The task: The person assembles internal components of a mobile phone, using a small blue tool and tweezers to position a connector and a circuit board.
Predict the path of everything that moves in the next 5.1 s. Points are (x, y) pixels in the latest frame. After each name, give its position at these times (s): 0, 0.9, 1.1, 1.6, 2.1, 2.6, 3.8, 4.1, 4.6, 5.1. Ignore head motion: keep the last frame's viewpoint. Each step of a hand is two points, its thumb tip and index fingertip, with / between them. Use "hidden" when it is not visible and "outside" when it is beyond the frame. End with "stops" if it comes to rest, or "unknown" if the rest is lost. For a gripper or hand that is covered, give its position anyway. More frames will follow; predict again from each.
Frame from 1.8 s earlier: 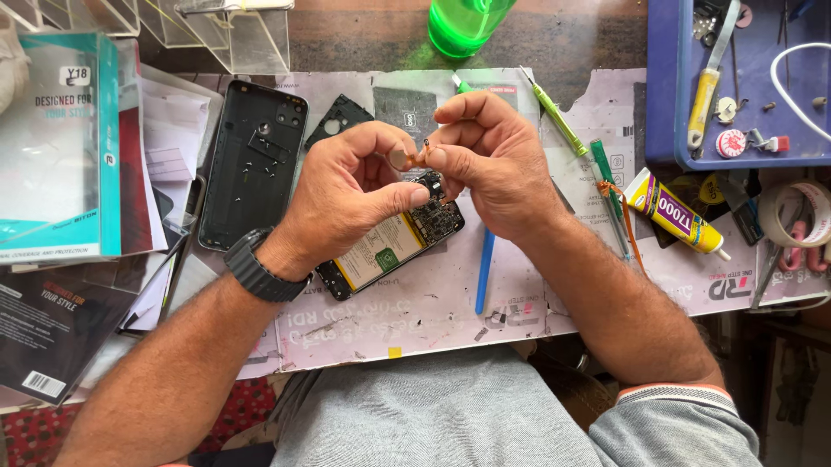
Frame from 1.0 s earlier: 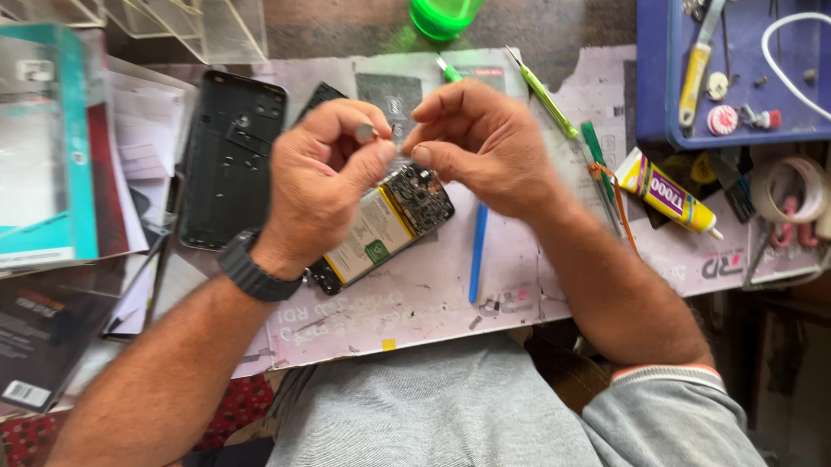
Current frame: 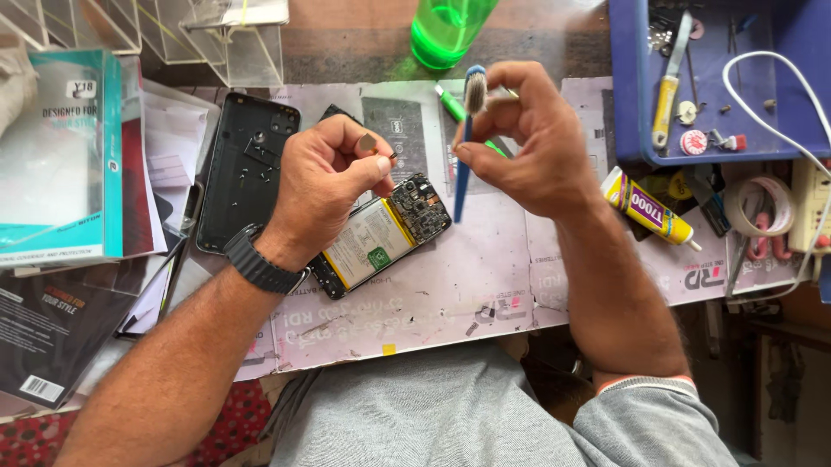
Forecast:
small round sensor with orange flex cable: (373, 145) outside outside outside outside outside (343, 129) (348, 139) (350, 146) (358, 143)
blue toothbrush: (465, 145) outside outside outside outside outside (399, 139) (391, 140) (387, 153) (417, 123)
left hand: (385, 159)/(382, 157) outside outside outside outside outside (361, 139)/(346, 147) (362, 145)/(350, 153) (362, 151)/(355, 158) (374, 153)/(364, 157)
right hand: (461, 150)/(478, 90) outside outside outside outside outside (418, 149)/(401, 124) (415, 153)/(396, 127) (419, 167)/(394, 143) (430, 144)/(416, 116)

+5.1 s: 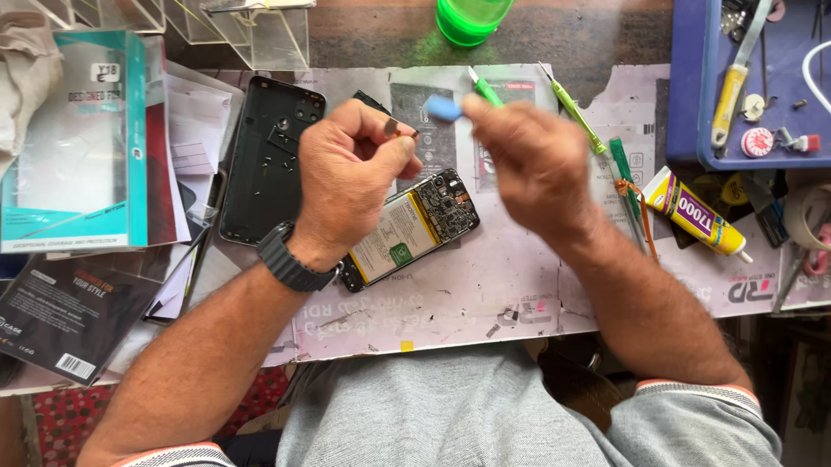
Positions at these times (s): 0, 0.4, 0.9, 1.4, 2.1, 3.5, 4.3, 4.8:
small round sensor with orange flex cable: (393, 128) (395, 126) (391, 127) (391, 129) (392, 132) (454, 139) (445, 155) (439, 140)
blue toothbrush: (465, 114) (452, 125) (449, 126) (447, 134) (442, 141) (521, 118) (518, 124) (502, 137)
left hand: (410, 139)/(399, 144) (414, 135)/(404, 142) (409, 136)/(399, 142) (408, 138)/(400, 144) (409, 141)/(403, 144) (422, 165)/(438, 125) (436, 155)/(437, 167) (422, 140)/(423, 153)
right hand: (474, 134)/(462, 102) (470, 142)/(450, 118) (468, 142)/(448, 117) (461, 150)/(443, 126) (468, 144)/(449, 122) (472, 123)/(471, 112) (459, 144)/(472, 108) (449, 152)/(456, 135)

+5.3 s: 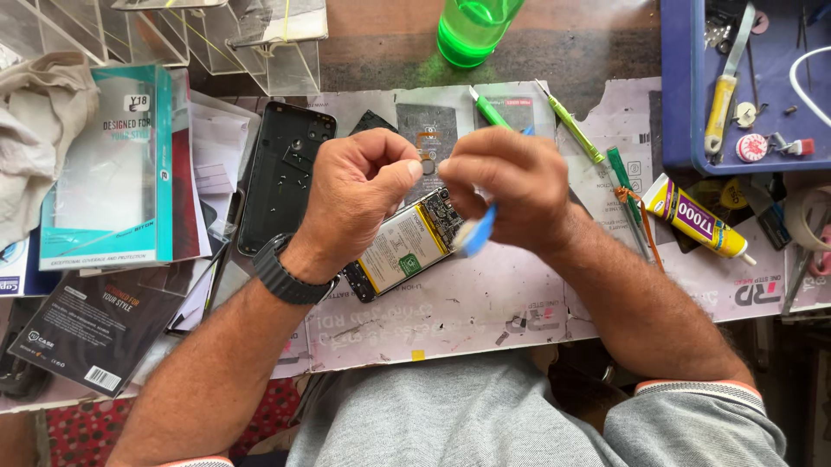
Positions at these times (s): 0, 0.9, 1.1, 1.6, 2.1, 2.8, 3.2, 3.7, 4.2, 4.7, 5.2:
small round sensor with orange flex cable: (427, 156) (433, 156) (431, 159) (428, 164) (426, 164) (425, 174) (410, 160) (391, 142) stops
blue toothbrush: (491, 211) (498, 157) (496, 158) (492, 161) (489, 158) (487, 196) (450, 137) (455, 152) (481, 137) (482, 132) (488, 124)
left hand: (416, 166)/(417, 171) (414, 170)/(426, 174) (425, 177)/(425, 176) (423, 175)/(422, 184) (423, 179)/(422, 184) (413, 169)/(419, 187) (403, 152)/(411, 163) (381, 134)/(393, 144) (376, 132)/(387, 151) stops
right hand: (448, 176)/(446, 164) (448, 168)/(446, 173) (446, 172)/(444, 174) (442, 176)/(438, 179) (444, 178)/(439, 179) (441, 173)/(428, 158) (456, 151)/(440, 119) (444, 162)/(448, 137) (442, 145)/(440, 133) (443, 140)/(440, 134) (447, 138)/(442, 133)

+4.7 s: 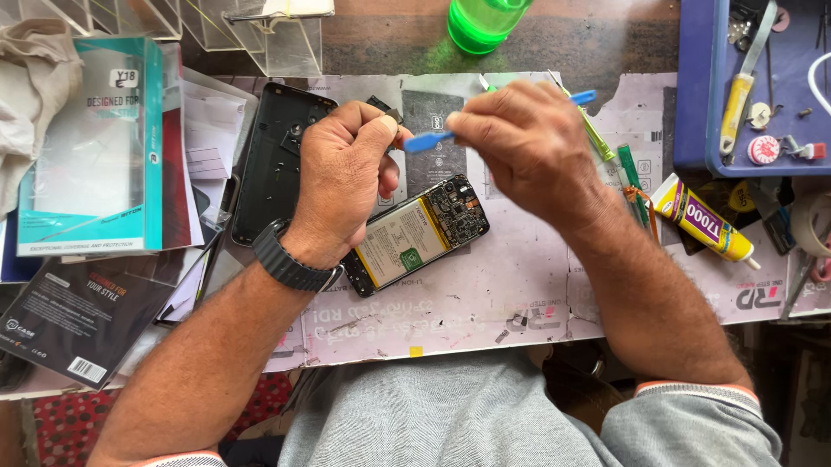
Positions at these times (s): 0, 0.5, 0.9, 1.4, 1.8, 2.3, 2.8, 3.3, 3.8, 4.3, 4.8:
blue toothbrush: (499, 121) (507, 113) (510, 116) (510, 118) (491, 134) (483, 142) (505, 116) (496, 123) (499, 121) (516, 110) (497, 122)
right hand: (457, 128)/(455, 122) (461, 126)/(457, 121) (464, 127)/(461, 118) (460, 131)/(458, 125) (478, 134)/(472, 131) (480, 139)/(469, 133) (457, 136)/(457, 130) (458, 136)/(460, 126) (461, 133)/(461, 120) (475, 119)/(475, 107) (457, 136)/(459, 123)

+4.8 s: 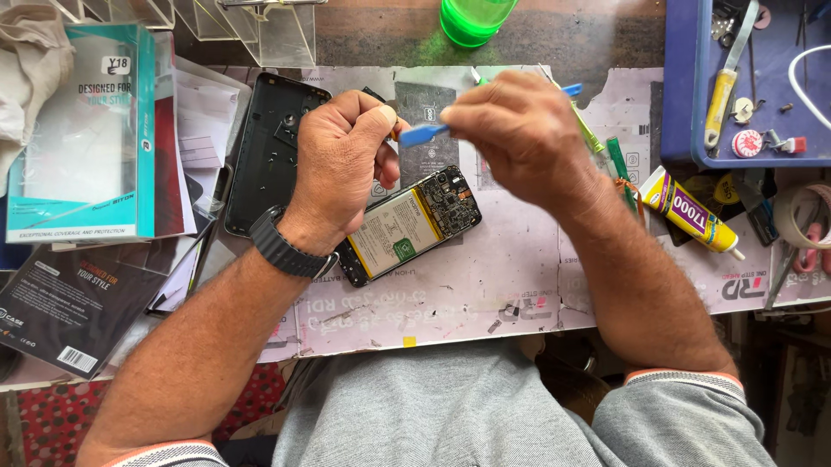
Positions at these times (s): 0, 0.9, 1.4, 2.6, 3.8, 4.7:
small round sensor with orange flex cable: (393, 121) (397, 126) (394, 123) (434, 145) (442, 145) (434, 147)
blue toothbrush: (490, 113) (496, 109) (487, 119) (514, 186) (561, 190) (561, 190)
left hand: (385, 109)/(392, 127) (386, 112)/(390, 130) (384, 110)/(392, 130) (430, 144)/(424, 158) (424, 143)/(429, 156) (415, 154)/(424, 131)
right hand: (450, 129)/(452, 116) (455, 125)/(456, 114) (451, 134)/(454, 124) (511, 188)/(524, 174) (436, 158)/(440, 150) (442, 167)/(422, 158)

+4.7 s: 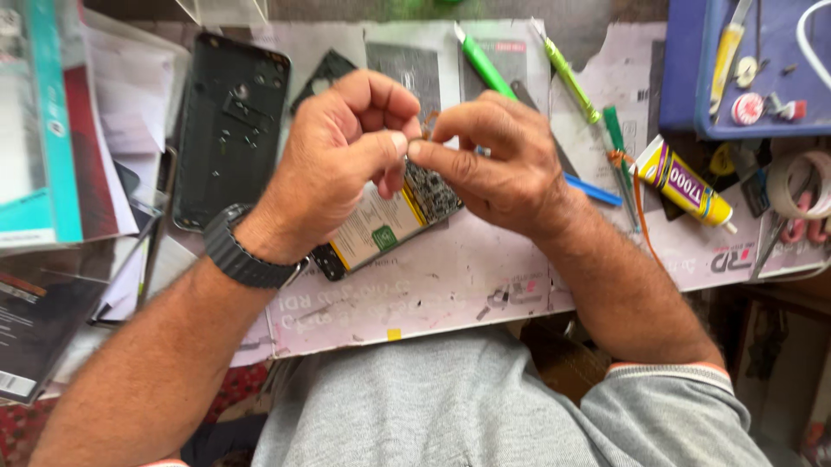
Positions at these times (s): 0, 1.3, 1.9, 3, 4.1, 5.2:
small round sensor with orange flex cable: (423, 132) (432, 143) (409, 175) (412, 169) hidden (435, 180)
left hand: (400, 140)/(411, 110) (396, 143)/(420, 138) (404, 177)/(408, 170) (398, 172)/(400, 158) (405, 166)/(420, 162) (409, 238)/(381, 165)
right hand: (432, 154)/(412, 150) (458, 150)/(457, 119) (469, 216)/(442, 136) (467, 217)/(438, 146) (454, 190)/(436, 155) (451, 176)/(465, 148)

